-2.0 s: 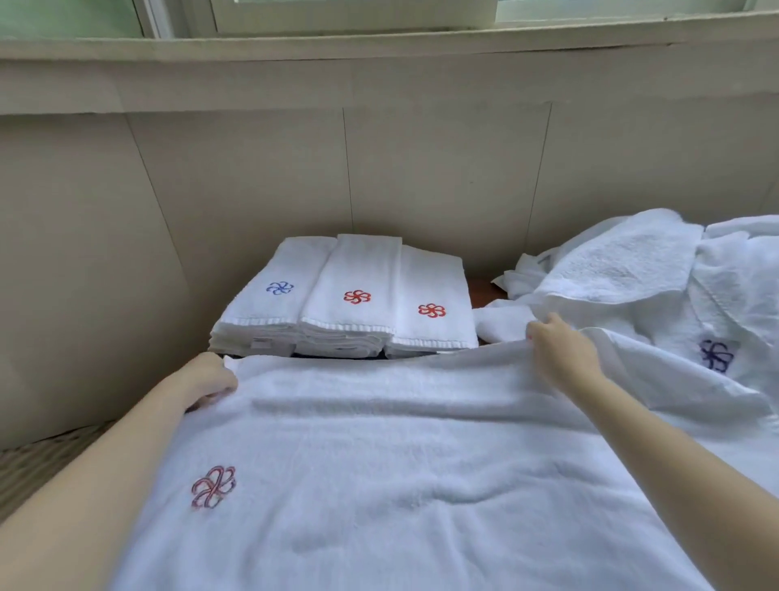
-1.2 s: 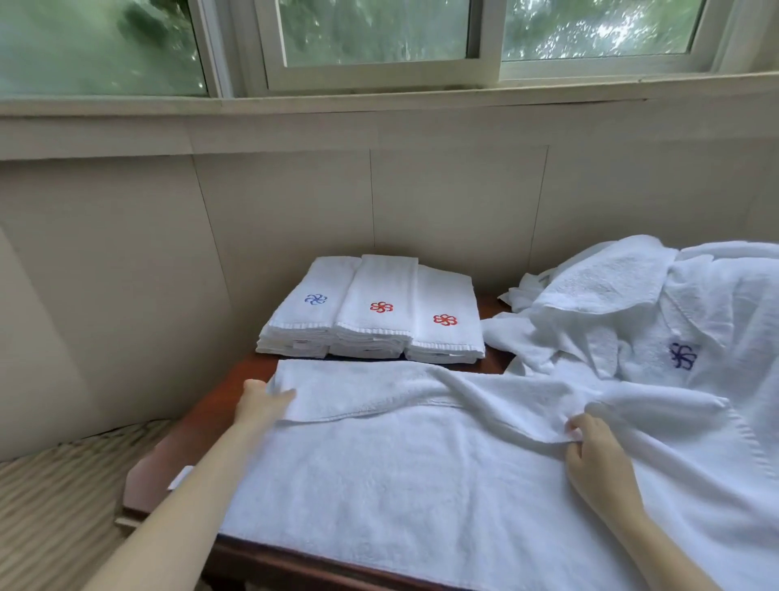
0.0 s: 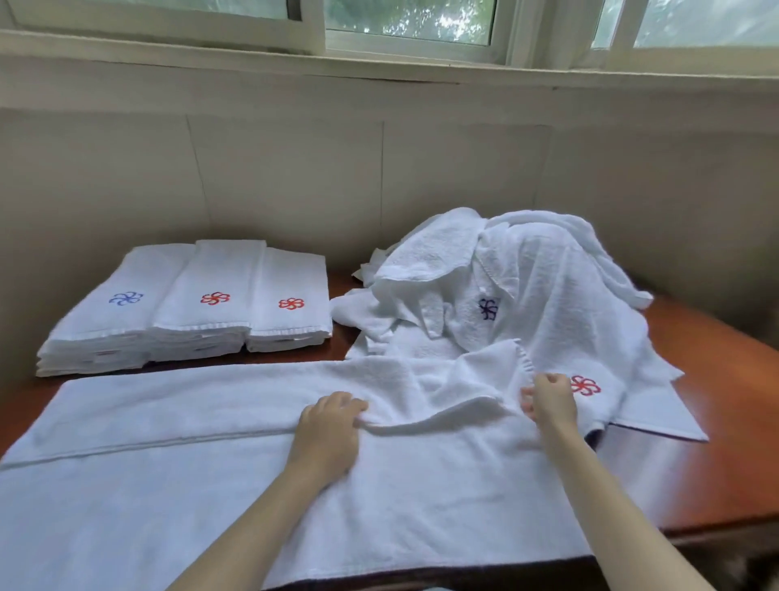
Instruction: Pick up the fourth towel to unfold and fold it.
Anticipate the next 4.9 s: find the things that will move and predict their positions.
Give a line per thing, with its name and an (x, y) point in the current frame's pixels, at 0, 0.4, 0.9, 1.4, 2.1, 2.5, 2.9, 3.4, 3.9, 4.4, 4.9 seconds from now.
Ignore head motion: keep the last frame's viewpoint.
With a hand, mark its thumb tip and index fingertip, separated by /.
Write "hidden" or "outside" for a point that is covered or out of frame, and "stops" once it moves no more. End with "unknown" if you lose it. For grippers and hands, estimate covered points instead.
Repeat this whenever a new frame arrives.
white towel with red flower: (335, 469) (362, 468) (359, 467) (325, 461) (301, 468) (311, 460) (295, 477) (312, 422) (323, 406) (319, 418) (327, 467)
left hand: (349, 417)/(367, 392) (366, 420)/(375, 404) (357, 434)/(364, 431) (269, 416)/(265, 392) (21, 452)/outside (89, 450)/(64, 428) outside/(77, 572) outside (68, 381)/(58, 397) (267, 395)/(256, 372) (258, 433)/(255, 400)
right hand: (535, 379)/(528, 381) (491, 361)/(504, 360) (530, 370)/(540, 378) (442, 374)/(437, 351) (337, 429)/(333, 432) (322, 432)/(340, 395) outside/(212, 556) (358, 380)/(359, 389) (346, 361)/(356, 364) (446, 388)/(466, 387) (519, 459)/(520, 456)

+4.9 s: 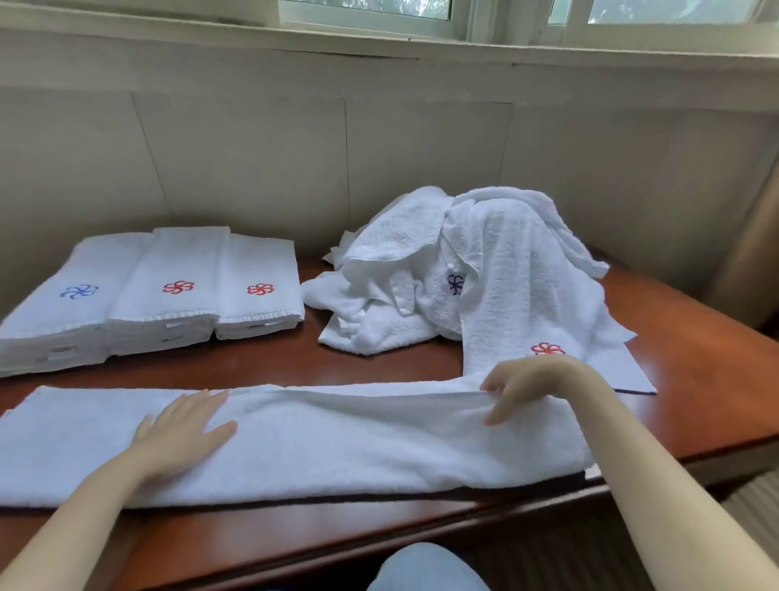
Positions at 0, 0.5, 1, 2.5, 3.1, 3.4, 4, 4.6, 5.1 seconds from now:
white towel with red flower: (304, 445) (301, 435) (301, 430) (287, 421) (337, 429) (389, 417) (445, 420) (434, 419) (365, 395)
left hand: (232, 418)/(227, 387) (347, 373)/(342, 379) (351, 395)/(352, 383) (25, 439)/(3, 423) (83, 408)/(79, 409) (315, 440)/(327, 380) (355, 420)/(353, 388) (346, 402)/(313, 411) (194, 384)/(177, 395)
right hand: (487, 422)/(488, 419) (499, 365)/(504, 368) (395, 414)/(400, 386) (176, 445)/(184, 402) (210, 395)/(209, 387) (399, 342)/(357, 371) (543, 406)/(539, 400) (546, 394)/(553, 395) (467, 394)/(483, 401)

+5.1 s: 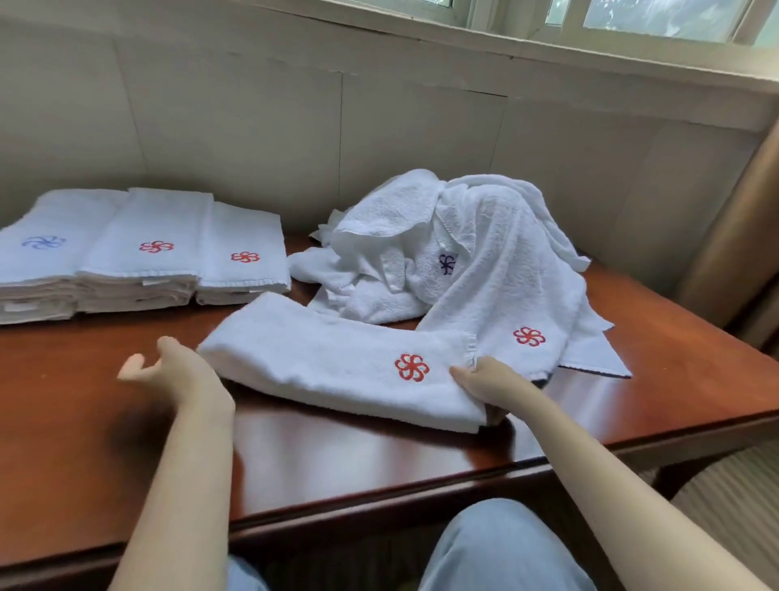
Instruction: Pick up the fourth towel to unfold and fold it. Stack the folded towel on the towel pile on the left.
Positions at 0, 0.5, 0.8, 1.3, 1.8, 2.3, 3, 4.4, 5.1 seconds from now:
white towel with red flower: (353, 366) (338, 379) (323, 396) (291, 398) (248, 232) stops
white towel with red flower: (511, 274) (511, 274) (511, 274) (511, 274) hidden hidden hidden (500, 265) (473, 239)
left hand: (174, 340)/(153, 353) (211, 342)/(184, 328) (261, 351)/(234, 344) (248, 355)/(240, 312) (222, 230)/(206, 231) (211, 244)/(223, 237) (228, 320)/(210, 269) (463, 354)/(482, 339) (349, 259)/(368, 251)
right hand: (455, 368)/(469, 378) (384, 371)/(405, 367) (333, 371)/(344, 364) (311, 354)/(285, 326) (267, 221)/(277, 207) (271, 235)/(255, 216) (297, 311)/(287, 285) (499, 388)/(501, 372) (524, 293)/(514, 302)

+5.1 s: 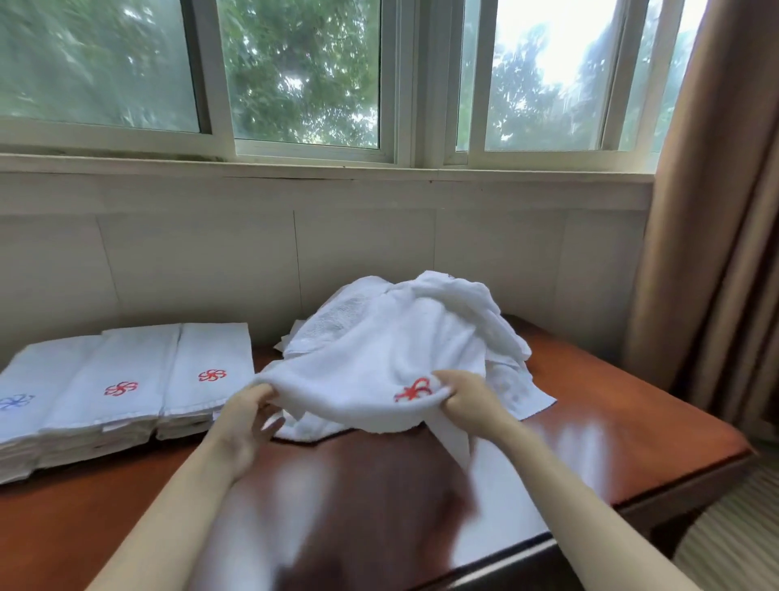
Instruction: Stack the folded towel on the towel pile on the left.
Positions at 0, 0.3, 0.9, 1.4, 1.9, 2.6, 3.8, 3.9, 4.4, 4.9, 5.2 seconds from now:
white towel with red flower: (408, 341) (383, 385) (242, 519) (246, 556) (220, 525) (248, 542) (241, 574) (233, 572) (215, 556) (207, 569) outside
left hand: (281, 391)/(296, 382) (337, 484)/(335, 488) (36, 565)/(49, 553) (97, 548)/(150, 477) (15, 438)/(27, 439) outside (69, 522)/(50, 530) (30, 525)/(25, 527) outside outside outside
right hand: (440, 396)/(434, 405) (321, 494)/(323, 508) (330, 503)/(333, 476) (299, 465)/(291, 447) (333, 396)/(338, 388) (373, 547)/(365, 527) (351, 458)/(369, 453) (350, 446)/(347, 443) (314, 396)/(317, 391) (322, 466)/(321, 440) (331, 505)/(320, 488)

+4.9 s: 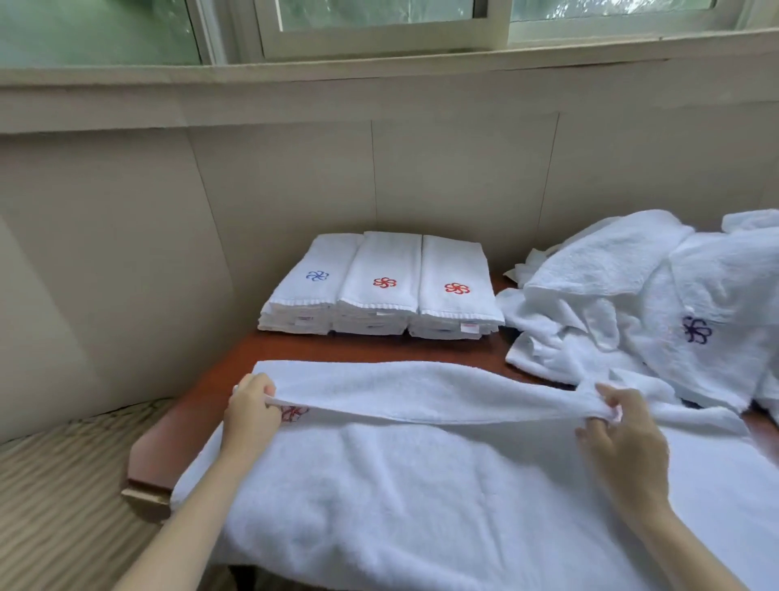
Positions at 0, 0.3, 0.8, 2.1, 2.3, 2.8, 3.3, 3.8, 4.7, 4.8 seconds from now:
white towel with red flower: (481, 475) (485, 497) (447, 467) (468, 467) (461, 468) (448, 466) (452, 467) (479, 464) (452, 406) (450, 404)
left hand: (257, 412)/(270, 400) (224, 444)/(247, 437) (291, 397)/(281, 376) (563, 409)/(555, 392) (541, 413)/(527, 382) (544, 414)/(522, 381) (361, 392)/(346, 369) (317, 538)/(328, 464) (234, 351)/(231, 362) (231, 355)/(230, 364)
right hand: (594, 422)/(597, 393) (603, 470)/(586, 444) (544, 442)/(530, 402) (728, 428)/(723, 390) (726, 439)/(711, 411) (654, 404)/(667, 391) (565, 396)/(572, 378) (343, 542)/(333, 469) (447, 365)/(455, 373) (447, 361)/(460, 369)

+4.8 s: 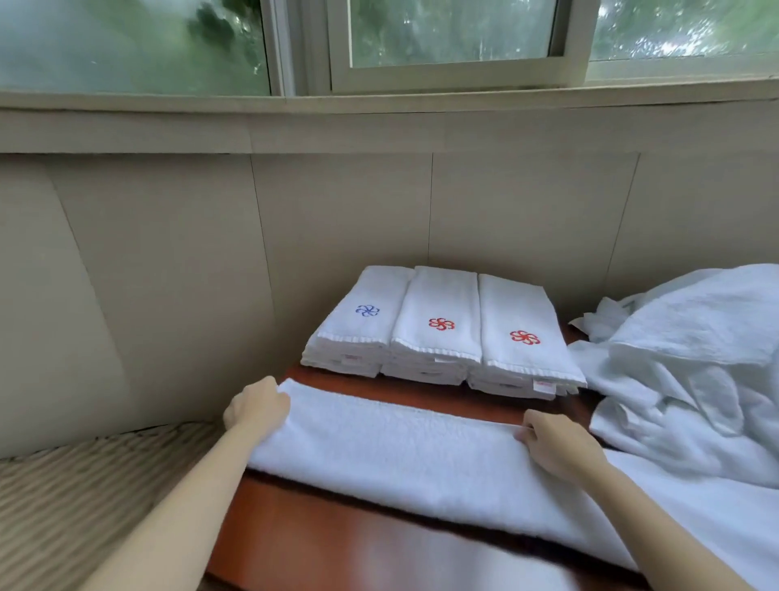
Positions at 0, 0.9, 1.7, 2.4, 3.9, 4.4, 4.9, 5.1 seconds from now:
white towel with red flower: (523, 481) (545, 511) (585, 539) (657, 568) outside outside outside outside
left hand: (272, 393)/(270, 403) (613, 511)/(599, 473) (582, 465)/(583, 468) (454, 388)/(451, 352) (602, 508)/(545, 503) (632, 575)/(583, 523) (555, 482)/(509, 429) (554, 478)/(537, 436)
right hand: (518, 425)/(536, 438) outside (627, 534)/(617, 514) (601, 445)/(578, 457) outside outside (683, 556)/(682, 488) (656, 528)/(632, 478)

